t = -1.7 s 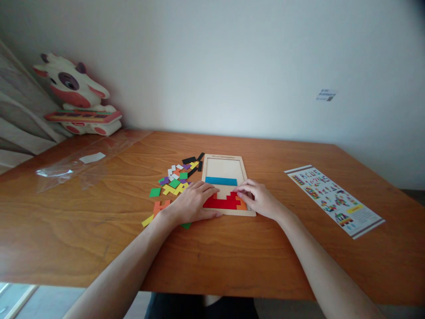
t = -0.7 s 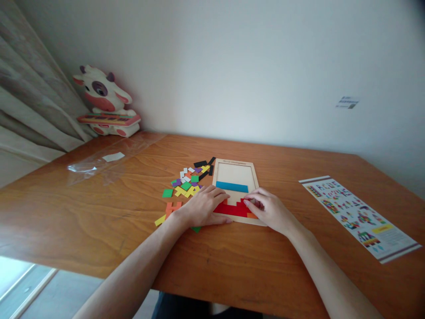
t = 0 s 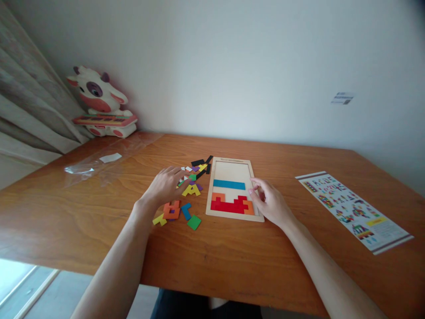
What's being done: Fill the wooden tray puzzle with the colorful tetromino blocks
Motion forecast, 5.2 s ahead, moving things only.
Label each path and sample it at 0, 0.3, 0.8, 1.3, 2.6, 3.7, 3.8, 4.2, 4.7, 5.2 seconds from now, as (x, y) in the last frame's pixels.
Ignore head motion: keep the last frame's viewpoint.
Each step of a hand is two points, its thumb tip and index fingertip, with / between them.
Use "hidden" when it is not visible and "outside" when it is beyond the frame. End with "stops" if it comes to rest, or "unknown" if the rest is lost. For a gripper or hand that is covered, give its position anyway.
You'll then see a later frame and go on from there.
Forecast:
orange U-shaped block: (174, 210) (174, 210) (174, 211) (174, 213) (181, 201) (217, 188) (216, 186) (223, 191) (234, 193) (234, 193)
left hand: (190, 179)/(190, 177) (193, 189)/(192, 180) (185, 216)/(187, 200) (174, 220)/(178, 204) (181, 205)/(177, 205) (221, 192)/(217, 192) (221, 190)/(218, 188) (224, 190)/(222, 187) (231, 186)/(228, 187) (230, 190)/(228, 190)
right hand: (250, 190)/(250, 180) (251, 190)/(249, 180) (250, 191)/(248, 181) (249, 192)/(247, 182) (248, 192)/(246, 184) (245, 193)/(241, 189) (244, 194)/(240, 190) (242, 194)/(240, 193) stops

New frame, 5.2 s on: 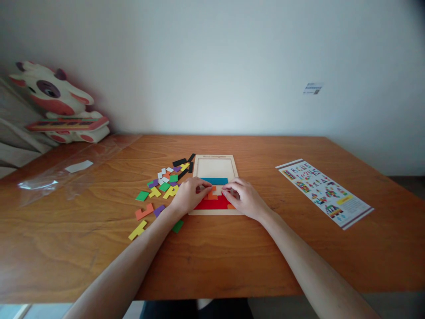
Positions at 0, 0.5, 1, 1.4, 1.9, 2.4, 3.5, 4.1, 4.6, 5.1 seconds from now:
orange U-shaped block: (216, 191) (210, 194) stops
small purple block: (154, 183) (154, 183) (154, 183) (154, 183) (154, 183) (154, 183) (151, 182) (153, 182) (156, 181) (167, 173)
left hand: (212, 188)/(211, 188) (217, 211)/(214, 190) (218, 216)/(216, 191) (217, 216)/(215, 192) (217, 215)/(217, 196) (217, 215)/(215, 195) (157, 182)/(153, 187) (157, 185)/(154, 185) (158, 185)/(153, 183) (173, 178)/(170, 177)
right hand: (224, 192)/(222, 191) (223, 212)/(221, 193) (226, 208)/(232, 195) (226, 209)/(233, 201) (225, 208)/(227, 193) (225, 206)/(227, 194) (227, 192)/(226, 189) (227, 192)/(226, 188) (234, 184)/(233, 180) (232, 185)/(232, 180)

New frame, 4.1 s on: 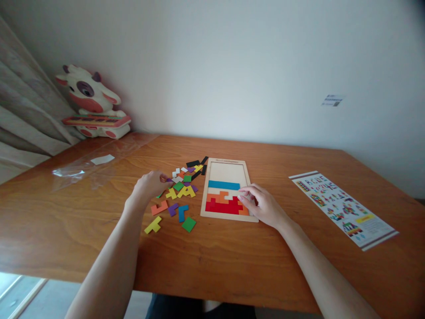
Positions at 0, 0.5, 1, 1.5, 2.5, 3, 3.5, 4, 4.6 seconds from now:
small purple block: (168, 180) (171, 179) (183, 172) (224, 190) (230, 194) stops
left hand: (172, 183)/(168, 183) (173, 183)/(168, 181) (188, 178)/(185, 177) (225, 194)/(224, 193) (232, 215)/(229, 193) (232, 215)/(231, 195) (231, 214)/(231, 197) (232, 221)/(231, 199) (203, 180)/(202, 181)
right hand: (240, 197)/(238, 193) (247, 189)/(246, 185) (245, 190)/(244, 186) (242, 193)/(239, 190) (233, 190)/(230, 188) (229, 192)/(227, 192) (234, 192)/(229, 190) (239, 192)/(229, 191) (243, 189)/(235, 186)

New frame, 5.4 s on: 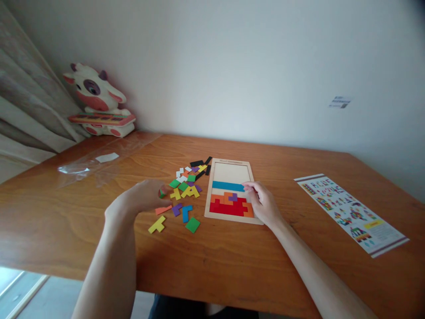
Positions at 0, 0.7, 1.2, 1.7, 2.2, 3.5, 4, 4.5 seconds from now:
orange U-shaped block: (163, 209) (169, 205) (170, 197) (217, 192) (219, 191) (245, 187) (242, 192) (244, 192)
small purple block: (233, 197) (233, 195) (239, 191) (258, 198) (256, 204) hidden hidden hidden
left hand: (168, 201)/(165, 200) (164, 212)/(167, 205) (170, 203)/(170, 201) (214, 196)/(220, 189) (219, 195)/(222, 187) (230, 188)/(228, 188) (230, 201)/(235, 195) (231, 205)/(234, 196)
right hand: (248, 188)/(242, 186) (230, 201)/(233, 195) (238, 193)/(238, 188) (258, 194)/(251, 197) (257, 200)/(250, 206) (248, 189)/(243, 186) stops

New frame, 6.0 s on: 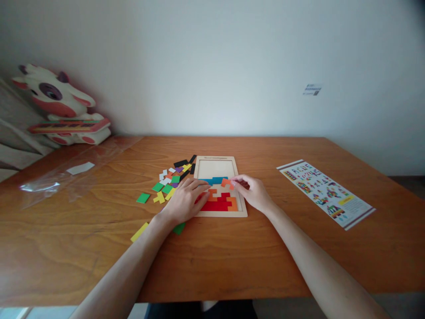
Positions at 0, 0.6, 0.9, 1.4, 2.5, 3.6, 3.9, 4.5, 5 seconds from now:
orange U-shaped block: (227, 183) (225, 186) (225, 185) (228, 181) (220, 178) (179, 180) (181, 179) (184, 177) (183, 176)
left hand: (208, 195)/(213, 189) (212, 197)/(217, 191) (213, 201)/(214, 191) (214, 199)/(218, 193) (211, 200)/(214, 196) (180, 173)/(181, 170) (178, 180)/(181, 178) (184, 171)/(181, 170) (180, 174)/(179, 170)
right hand: (233, 183)/(230, 182) (229, 181)/(224, 180) (230, 181)/(225, 179) (235, 181)/(228, 182) (225, 188)/(219, 180) (225, 207)/(228, 192) (226, 208)/(229, 197) (228, 206)/(227, 193) (227, 195)/(228, 194)

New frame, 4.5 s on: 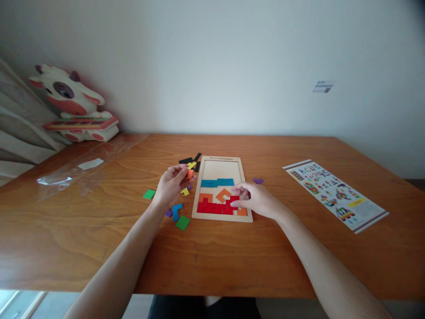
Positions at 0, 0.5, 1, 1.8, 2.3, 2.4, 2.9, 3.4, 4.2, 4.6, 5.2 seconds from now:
orange U-shaped block: (189, 175) (189, 173) (179, 172) hidden hidden hidden hidden hidden hidden hidden hidden
small red block: (234, 199) (235, 190) (226, 188) (255, 189) hidden hidden hidden (250, 191) stops
orange U-shaped block: (242, 211) (242, 211) (242, 211) (242, 211) (243, 208) (244, 199) (250, 196) (257, 193) stops
left hand: (189, 168)/(186, 168) (186, 171)/(185, 167) (201, 179)/(200, 177) (207, 188)/(205, 189) (221, 206)/(217, 197) (219, 204)/(216, 197) (209, 196)/(204, 197) stops
right hand: (232, 205)/(232, 192) (232, 193)/(232, 193) (230, 189)/(227, 191) (242, 198)/(245, 193) (237, 215)/(242, 205) (239, 205)/(244, 200) (243, 189)/(247, 186) (210, 213)/(213, 206) (209, 215)/(215, 206) (212, 214)/(217, 206) (215, 216)/(210, 213)

